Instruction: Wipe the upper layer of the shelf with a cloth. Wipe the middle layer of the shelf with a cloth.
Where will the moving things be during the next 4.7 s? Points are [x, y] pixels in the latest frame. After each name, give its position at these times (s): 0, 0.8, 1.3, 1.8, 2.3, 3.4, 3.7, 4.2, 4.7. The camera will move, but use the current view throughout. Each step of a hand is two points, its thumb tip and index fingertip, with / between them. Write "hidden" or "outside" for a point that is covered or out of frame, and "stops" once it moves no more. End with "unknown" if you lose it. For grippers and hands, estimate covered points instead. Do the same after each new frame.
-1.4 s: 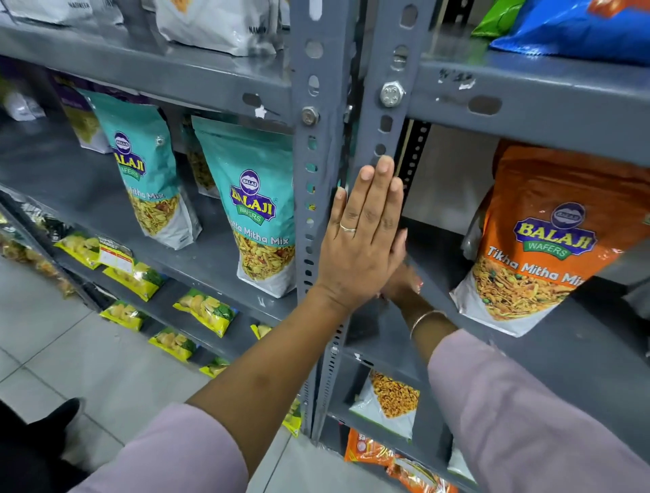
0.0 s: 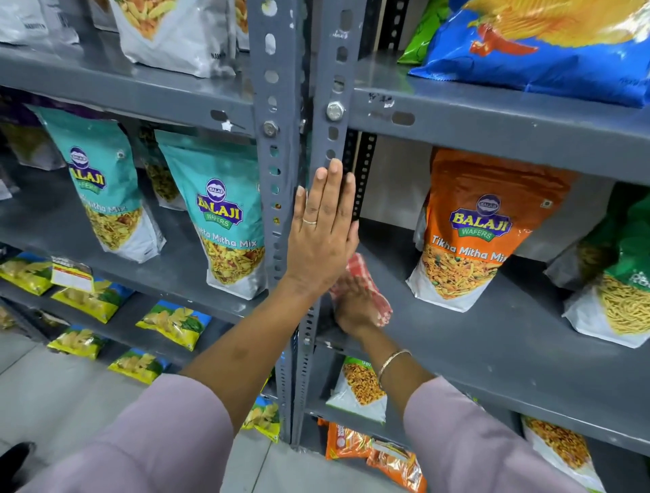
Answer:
red and white checked cloth: [364, 288] [495, 352] [483, 348] [553, 323] [547, 294] [583, 392] [553, 362] [565, 362] [526, 331]
left hand: [351, 212]/[343, 167] [345, 216]/[337, 168] [439, 297]/[424, 244] [501, 365]/[452, 340] [499, 362]/[458, 343] [475, 374]/[451, 352] stops
right hand: [342, 297]/[343, 272] [472, 348]/[479, 330] [467, 351]/[467, 320] [569, 339]/[556, 312] [518, 309]/[551, 289] [617, 393]/[582, 382] [554, 385]/[537, 350] [551, 379]/[544, 348] [520, 340]/[520, 313]

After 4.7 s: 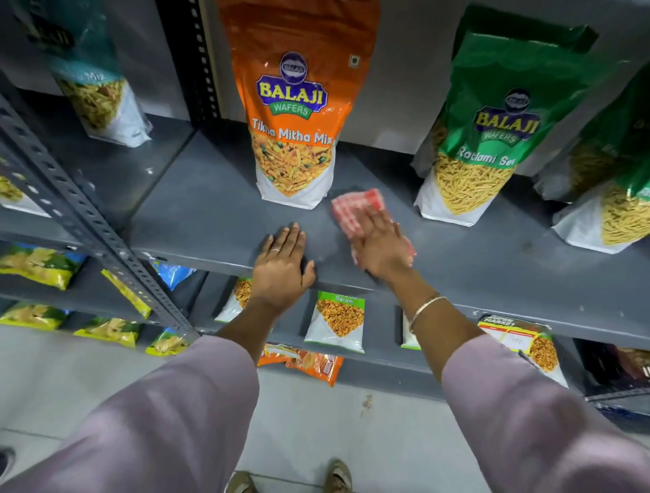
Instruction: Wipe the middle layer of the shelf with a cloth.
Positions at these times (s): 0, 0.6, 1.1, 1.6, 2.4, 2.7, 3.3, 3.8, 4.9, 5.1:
red and white checked cloth: [367, 221] [362, 245] [375, 251] [506, 279] [504, 215] [503, 197] [510, 284] [536, 272] [501, 195] [495, 186]
left hand: [307, 264]/[296, 247] [306, 266]/[293, 253] [306, 265]/[291, 251] [460, 275]/[412, 266] [462, 289]/[432, 271] [461, 293]/[434, 273] stops
right hand: [358, 230]/[365, 203] [353, 258]/[354, 227] [360, 270]/[360, 235] [510, 294]/[490, 269] unknown

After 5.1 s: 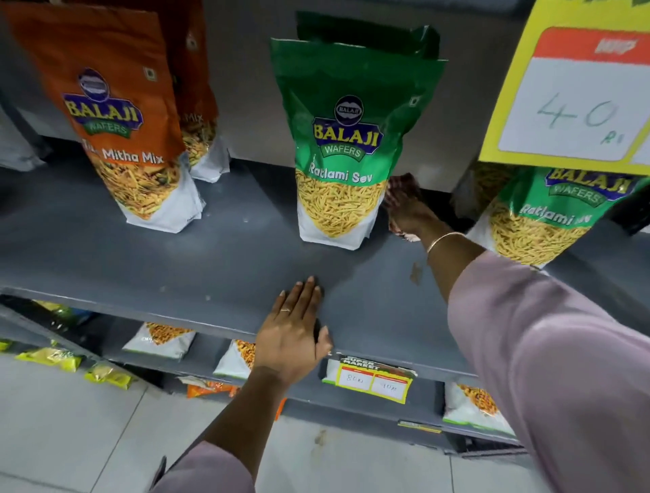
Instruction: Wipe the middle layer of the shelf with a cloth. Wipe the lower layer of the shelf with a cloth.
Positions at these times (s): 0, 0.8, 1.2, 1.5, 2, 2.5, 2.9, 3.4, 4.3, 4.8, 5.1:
red and white checked cloth: [404, 203] [415, 296] [413, 298] [561, 320] [617, 308] outside [642, 297] [628, 286] [624, 247] outside outside
left hand: [319, 327]/[310, 300] [318, 331]/[308, 310] [332, 326]/[309, 305] [462, 337]/[409, 314] [532, 360]/[462, 335] [547, 352]/[481, 330] [527, 361]/[482, 329] [533, 363]/[486, 329] [524, 364]/[482, 332] stops
right hand: [395, 224]/[403, 206] [406, 312]/[410, 277] [407, 321]/[412, 278] [548, 341]/[558, 298] [588, 317]/[582, 277] outside [641, 310]/[642, 278] [611, 299]/[623, 274] [612, 262]/[618, 234] outside outside

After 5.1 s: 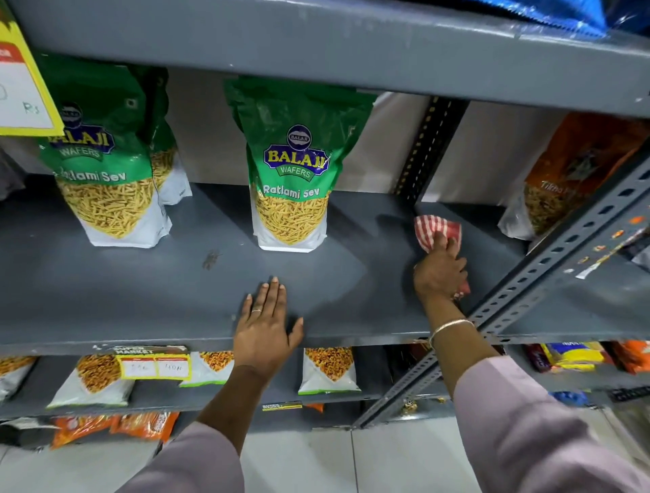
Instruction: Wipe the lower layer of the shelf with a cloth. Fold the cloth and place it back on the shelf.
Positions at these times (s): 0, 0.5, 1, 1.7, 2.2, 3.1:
red and white checked cloth: [440, 244] [334, 299] [342, 287] [369, 215] [346, 304] [336, 305]
left hand: [294, 321]/[274, 301] [293, 320]/[273, 302] [293, 320]/[274, 301] [293, 318]/[275, 297] [293, 321]/[278, 300] [318, 292]/[297, 289]
right hand: [434, 263]/[442, 236] [355, 310]/[342, 288] [365, 305]/[344, 288] [363, 244]/[354, 205] [368, 317]/[348, 300] [347, 291]/[352, 286]

